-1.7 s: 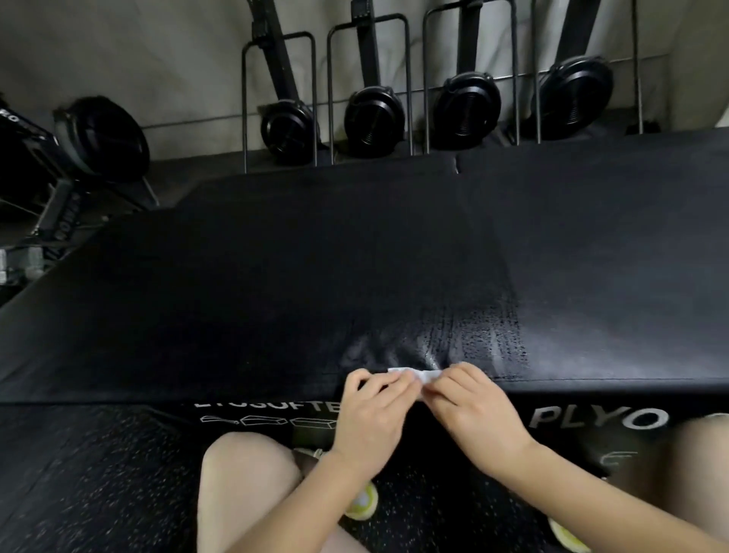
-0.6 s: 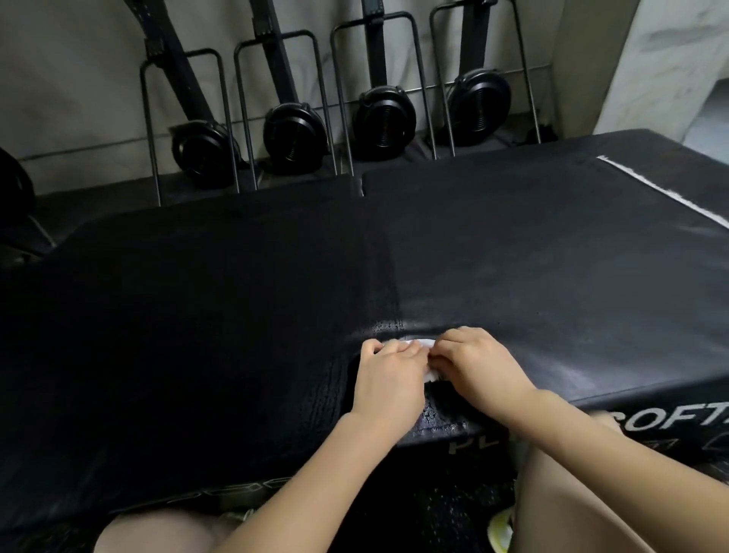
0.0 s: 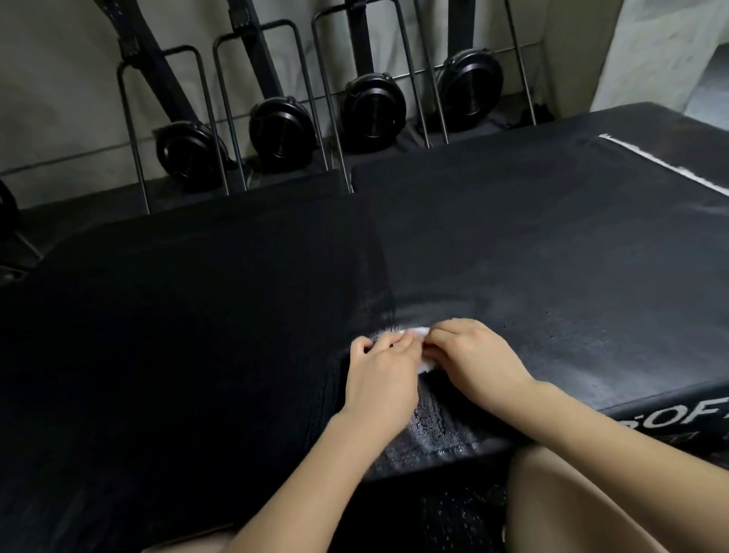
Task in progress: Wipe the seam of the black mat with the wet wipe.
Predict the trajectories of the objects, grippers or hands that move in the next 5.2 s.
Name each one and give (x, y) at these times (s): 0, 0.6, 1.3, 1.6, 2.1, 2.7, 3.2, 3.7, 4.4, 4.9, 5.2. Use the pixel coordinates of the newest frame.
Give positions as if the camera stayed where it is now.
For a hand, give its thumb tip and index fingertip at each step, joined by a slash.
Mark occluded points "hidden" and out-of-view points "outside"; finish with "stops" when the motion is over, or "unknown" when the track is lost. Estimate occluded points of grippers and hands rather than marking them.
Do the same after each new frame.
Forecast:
white wet wipe: (420, 341) (423, 341) (415, 321) (409, 290) (402, 276) (395, 235) (400, 256) (387, 214) (385, 216) (382, 207) (381, 210)
left hand: (412, 367)/(420, 343) (418, 352)/(423, 348) (408, 337)/(419, 321) (402, 297)/(412, 280) (399, 281)/(411, 266) (390, 240)/(400, 227) (397, 261)/(405, 251) (382, 217)/(391, 210) (383, 217)/(389, 205) (379, 207)/(390, 199) (378, 211)/(386, 206)
right hand: (435, 355)/(426, 347) (437, 351)/(434, 359) (423, 331)/(429, 344) (417, 301)/(415, 308) (411, 283)/(414, 297) (402, 243)/(403, 251) (406, 265)/(411, 278) (394, 219)/(395, 231) (389, 220)/(392, 228) (389, 216)/(397, 226) (385, 217)/(391, 226)

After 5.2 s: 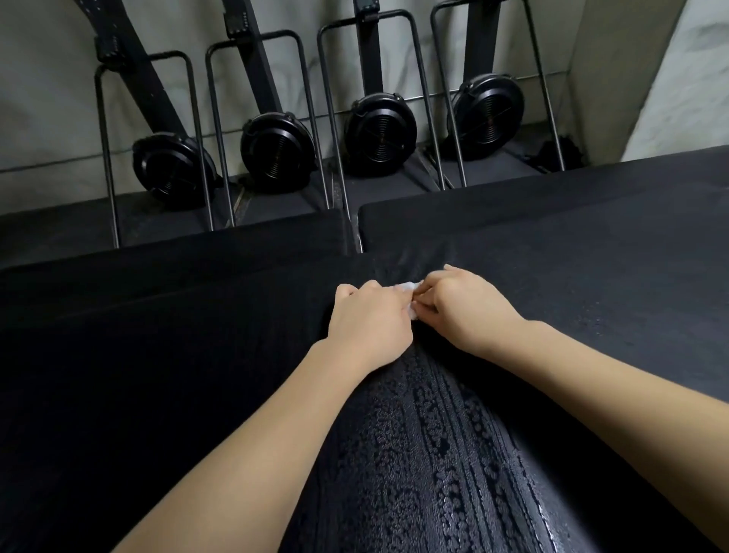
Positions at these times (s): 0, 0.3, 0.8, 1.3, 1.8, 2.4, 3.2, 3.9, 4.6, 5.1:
white wet wipe: (409, 291) (393, 254) (393, 268) (372, 260) (450, 245) (452, 256) (490, 336) (506, 354) (513, 361) (566, 476)
left hand: (406, 297)/(418, 285) (385, 258)/(404, 252) (388, 275)/(398, 279) (369, 265)/(380, 254) (444, 252)/(449, 261) (452, 257)/(448, 264) (496, 342)/(485, 349) (513, 364)/(517, 354) (527, 379)/(520, 365) (599, 517)/(576, 475)
right hand: (415, 302)/(423, 313) (399, 265)/(414, 276) (407, 279)/(423, 296) (378, 269)/(389, 276) (451, 256)/(460, 266) (454, 269)/(461, 276) (495, 353)/(487, 353) (510, 360)/(507, 365) (519, 383)/(516, 377) (568, 507)/(569, 509)

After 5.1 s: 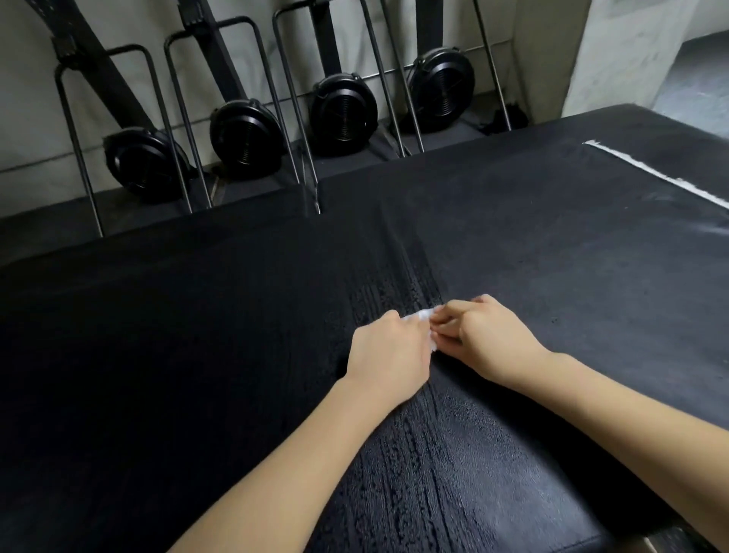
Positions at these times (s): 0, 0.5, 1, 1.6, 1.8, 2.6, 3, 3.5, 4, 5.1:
white wet wipe: (427, 319) (439, 355) (437, 338) (465, 411) (472, 430) (509, 533) (505, 522) outside outside (400, 520)
left hand: (431, 326)/(429, 315) (445, 363)/(450, 347) (444, 348)/(439, 340) (471, 437)/(471, 405) (480, 461)/(478, 434) outside/(503, 544) outside outside outside outside/(395, 524)
right hand: (434, 340)/(436, 343) (450, 373)/(451, 377) (443, 354)/(442, 358) (475, 437)/(469, 431) (485, 453)/(482, 449) outside/(503, 535) (520, 550)/(506, 529) outside outside outside/(406, 540)

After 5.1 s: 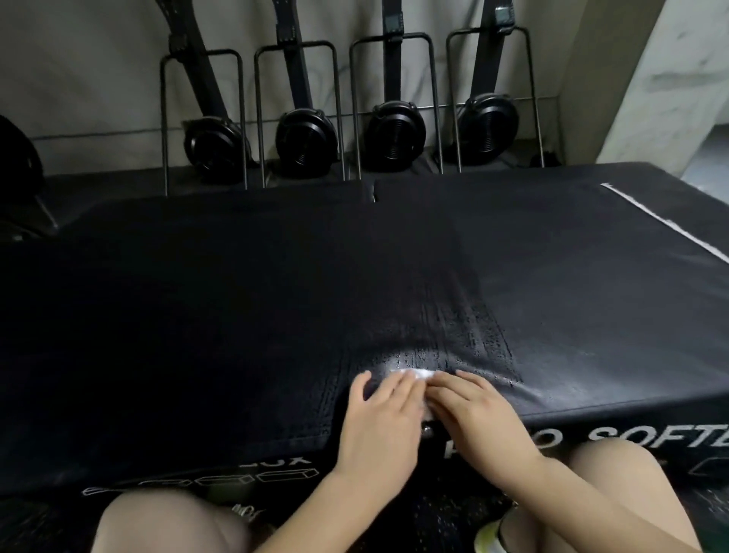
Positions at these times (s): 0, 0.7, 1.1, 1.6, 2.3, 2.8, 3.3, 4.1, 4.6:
white wet wipe: (421, 379) (428, 379) (404, 295) (401, 305) (409, 347) (397, 287) (393, 272) (402, 292) (403, 264)
left hand: (418, 416)/(417, 382) (427, 403)/(424, 399) (399, 296)/(405, 293) (409, 308)/(408, 299) (403, 358)/(413, 361) (384, 312)/(389, 310) (390, 290)/(389, 285) (399, 307)/(402, 306) (397, 271)/(405, 268)
right hand: (435, 406)/(422, 395) (437, 404)/(433, 400) (412, 305)/(409, 311) (411, 312)/(405, 312) (418, 359)/(417, 350) (398, 299)/(400, 306) (396, 280)/(400, 288) (408, 305)/(404, 310) (409, 276)/(403, 278)

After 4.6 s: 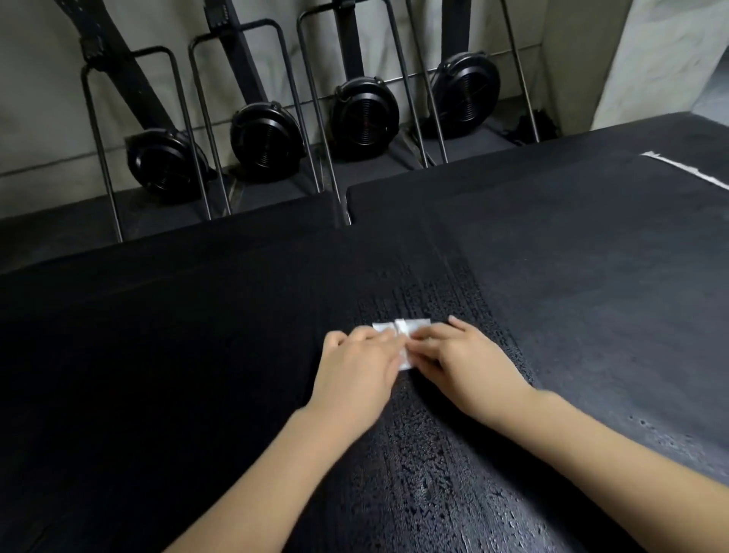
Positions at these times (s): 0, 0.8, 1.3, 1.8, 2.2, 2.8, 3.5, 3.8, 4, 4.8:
white wet wipe: (403, 336) (435, 526) outside hidden outside outside outside outside outside outside
left hand: (397, 353)/(406, 340) (440, 549)/(443, 539) outside outside outside outside outside outside outside outside
right hand: (415, 356)/(406, 354) outside/(452, 543) outside unknown

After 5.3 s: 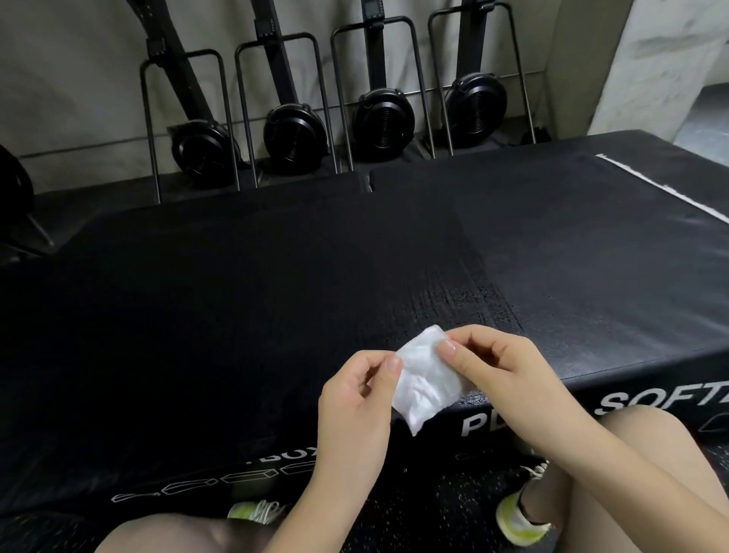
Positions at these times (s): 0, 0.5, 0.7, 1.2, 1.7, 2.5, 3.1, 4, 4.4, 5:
white wet wipe: (426, 379) (435, 382) (437, 381) (424, 359) (411, 308) (396, 260) (390, 238) (438, 310) (461, 361) (440, 318)
left hand: (394, 356)/(410, 368) (413, 356)/(417, 343) (414, 368)/(423, 357) (426, 378)/(430, 373) (408, 317)/(406, 322) (390, 264)/(392, 267) (386, 241)/(390, 243) (436, 321)/(436, 330) (478, 449)/(450, 368) (412, 357)/(436, 316)
right hand: (440, 341)/(430, 351) (432, 361)/(451, 363) (428, 362)/(460, 359) (429, 379)/(427, 370) (413, 319)/(414, 324) (400, 270)/(397, 275) (394, 246)/(389, 249) (448, 329)/(441, 328) (488, 422)/(468, 362) (479, 352)/(443, 324)

